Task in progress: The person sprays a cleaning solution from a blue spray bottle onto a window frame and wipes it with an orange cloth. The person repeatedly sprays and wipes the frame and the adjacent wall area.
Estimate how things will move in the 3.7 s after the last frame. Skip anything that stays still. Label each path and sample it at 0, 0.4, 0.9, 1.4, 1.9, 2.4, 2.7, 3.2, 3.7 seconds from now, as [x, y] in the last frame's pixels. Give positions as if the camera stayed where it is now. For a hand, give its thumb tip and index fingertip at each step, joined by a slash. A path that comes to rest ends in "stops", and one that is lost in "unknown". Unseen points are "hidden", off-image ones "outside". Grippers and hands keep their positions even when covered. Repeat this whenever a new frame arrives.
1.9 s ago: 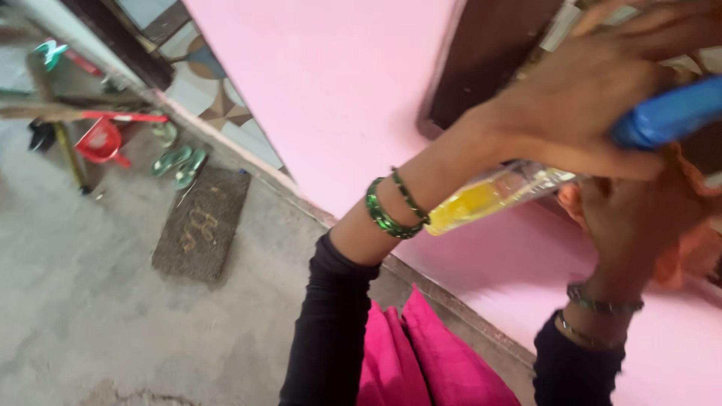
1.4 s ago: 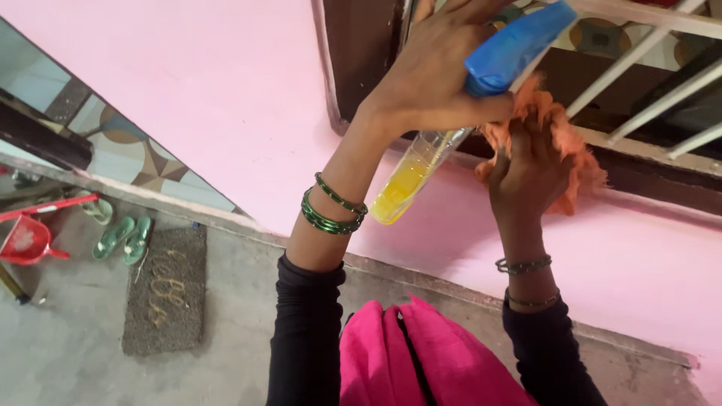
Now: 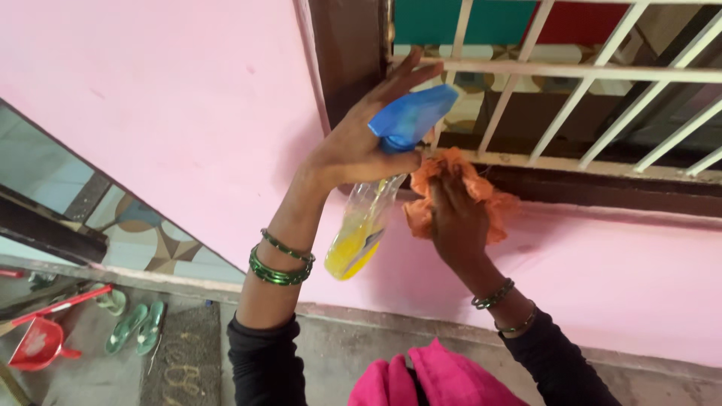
spray bottle with blue head: [381, 180] [382, 174] [372, 186] [359, 165] [362, 168] [387, 193] [447, 206] [478, 195] [488, 194]
orange cloth: [460, 192] [458, 178] [442, 194] [566, 185] [480, 183] [516, 183] [677, 200] [582, 189] [676, 197]
left hand: [414, 158]/[442, 83] [414, 158]/[442, 96] [405, 169]/[419, 110] [386, 157]/[395, 125] [386, 159]/[397, 112] [411, 187]/[432, 128] [479, 195]/[494, 160] [509, 181]/[505, 163] [511, 186]/[521, 143]
right hand: [432, 202]/[431, 174] [376, 168]/[389, 130] [377, 200]/[382, 182] [547, 193]/[563, 176] [442, 181]/[457, 161] [504, 177]/[509, 161] [666, 199]/[700, 184] [557, 194]/[565, 166] [615, 196]/[670, 180]

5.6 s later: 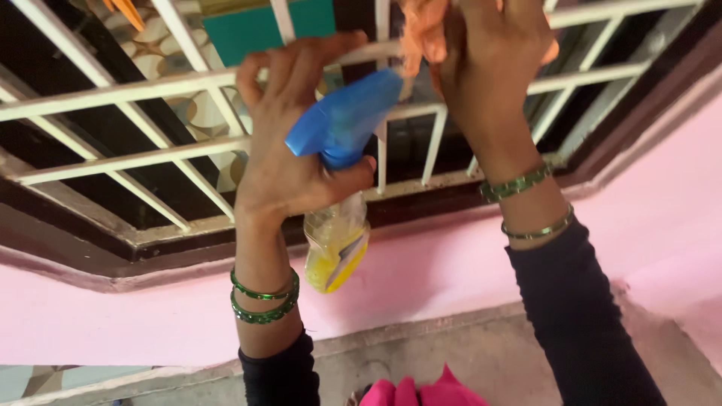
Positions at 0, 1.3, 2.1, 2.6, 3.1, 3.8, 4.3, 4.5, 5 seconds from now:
spray bottle with blue head: [338, 180] [324, 164] [322, 165] [321, 155] [335, 155] [331, 155] [327, 153] [322, 142] [342, 158]
orange cloth: hidden [405, 138] [488, 62] [491, 181] [525, 69] [622, 93] outside [703, 6] [611, 139]
left hand: [361, 167]/[369, 108] [346, 150]/[339, 79] [345, 145]/[333, 60] [320, 127]/[313, 51] [343, 138]/[339, 70] [336, 129]/[332, 79] [348, 135]/[333, 45] [343, 127]/[320, 23] [351, 135]/[346, 96]

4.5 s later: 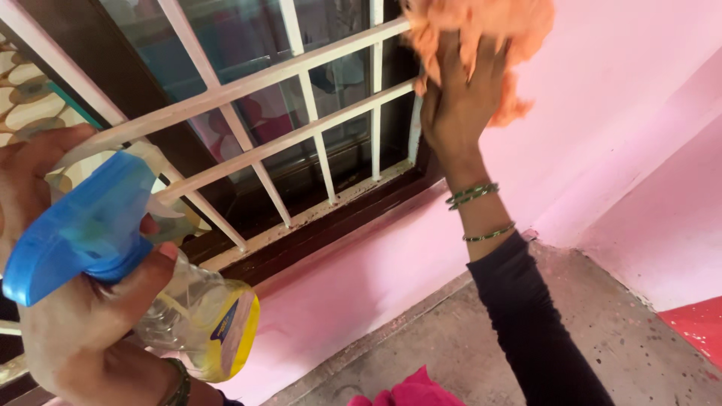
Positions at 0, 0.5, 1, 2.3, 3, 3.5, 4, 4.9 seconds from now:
spray bottle with blue head: [138, 273] [173, 277] [179, 270] [170, 301] [193, 293] outside outside outside
orange cloth: [479, 39] [463, 150] [431, 244] [330, 245] [423, 181] [423, 194] [174, 310] outside
left hand: [163, 245]/[90, 151] [180, 247]/[152, 215] [160, 245]/[133, 191] [184, 276]/[156, 222] [213, 268]/[194, 206] outside outside outside
right hand: [436, 81]/[451, 36] [417, 174]/[439, 144] [446, 256]/[429, 231] [305, 266]/[300, 243] [416, 204]/[423, 183] [424, 228]/[413, 200] [173, 346]/[148, 341] outside

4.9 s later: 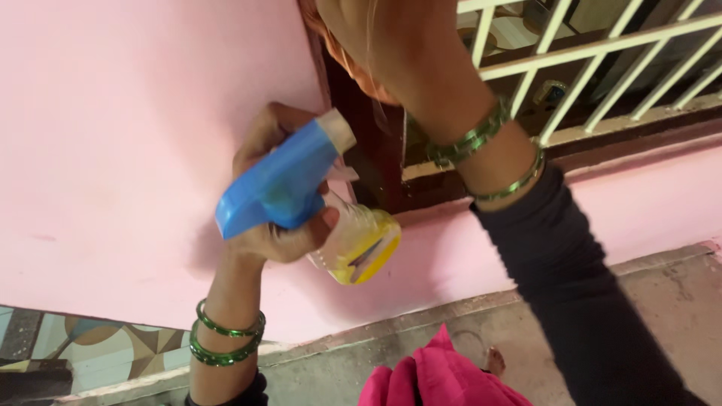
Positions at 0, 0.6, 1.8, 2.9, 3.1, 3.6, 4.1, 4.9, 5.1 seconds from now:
spray bottle with blue head: [316, 212] [315, 203] [322, 195] [323, 224] [304, 253] [337, 231] [364, 226] [362, 245] [363, 240]
orange cloth: [352, 62] [390, 136] [359, 39] [365, 73] [367, 80] [438, 187] [651, 161] [470, 114] [456, 143]
left hand: [324, 223]/[338, 166] [320, 211]/[334, 160] [335, 216]/[349, 165] [344, 253]/[349, 188] [316, 275]/[327, 203] [350, 243]/[360, 184] [385, 226]/[399, 178] [384, 243]/[399, 192] [380, 236]/[394, 182]
right hand: [362, 78]/[370, 37] [360, 187]/[362, 168] outside unknown

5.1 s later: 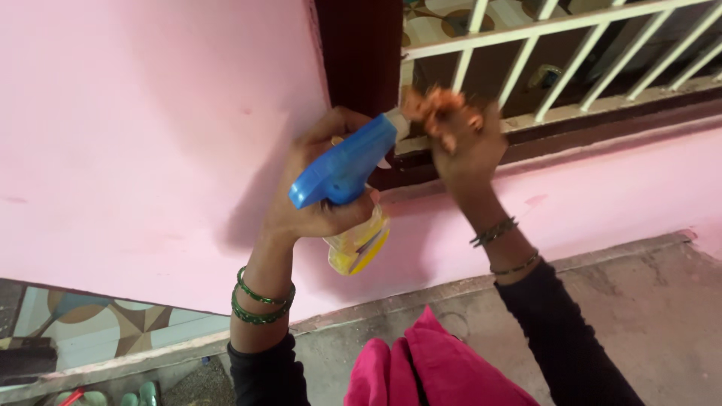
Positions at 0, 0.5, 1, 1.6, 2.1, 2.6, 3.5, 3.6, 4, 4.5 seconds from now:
spray bottle with blue head: [350, 197] [362, 180] [365, 191] [351, 197] [356, 172] [377, 163] [374, 157] [373, 165] [384, 180] [375, 158]
orange cloth: [442, 113] [446, 71] [401, 154] [505, 59] [476, 103] [620, 30] [535, 149] [604, 86] [639, 37] [544, 124]
left hand: [367, 193]/[380, 140] [379, 170]/[384, 126] [381, 185]/[384, 144] [371, 194]/[378, 147] [371, 169]/[379, 120] [392, 160]/[401, 99] [387, 154]/[397, 90] [387, 159]/[400, 103] [400, 173]/[407, 117] [398, 141]/[404, 77]
right hand: [437, 125]/[446, 112] [442, 95]/[441, 60] [398, 144]/[405, 124] [495, 52]/[510, 60] [477, 123]/[486, 108] [608, 12]/outside [544, 131]/[552, 123] [595, 96]/[618, 80] [617, 43]/[640, 34] [544, 114]/[560, 87]

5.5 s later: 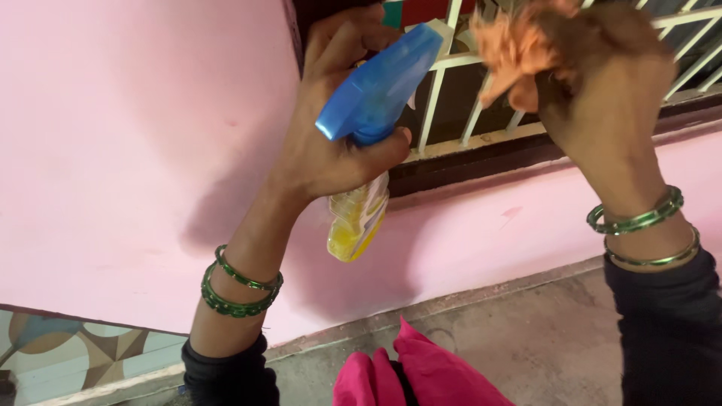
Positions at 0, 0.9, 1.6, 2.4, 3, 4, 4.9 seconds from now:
spray bottle with blue head: [367, 147] [348, 150] [369, 158] [342, 169] [341, 172] [444, 125] [441, 138]
orange cloth: [519, 51] [559, 0] [620, 4] [507, 53] [467, 94] [509, 52] outside
left hand: [395, 134]/[397, 67] [373, 144]/[372, 104] [395, 155]/[390, 118] [369, 170]/[370, 108] [363, 168]/[367, 95] [471, 115]/[470, 43] [479, 128]/[476, 71]
right hand: [532, 58]/[518, 33] [519, 1]/outside outside [505, 69]/[504, 21] [482, 103]/[476, 76] [510, 66]/[515, 23] [591, 5]/outside

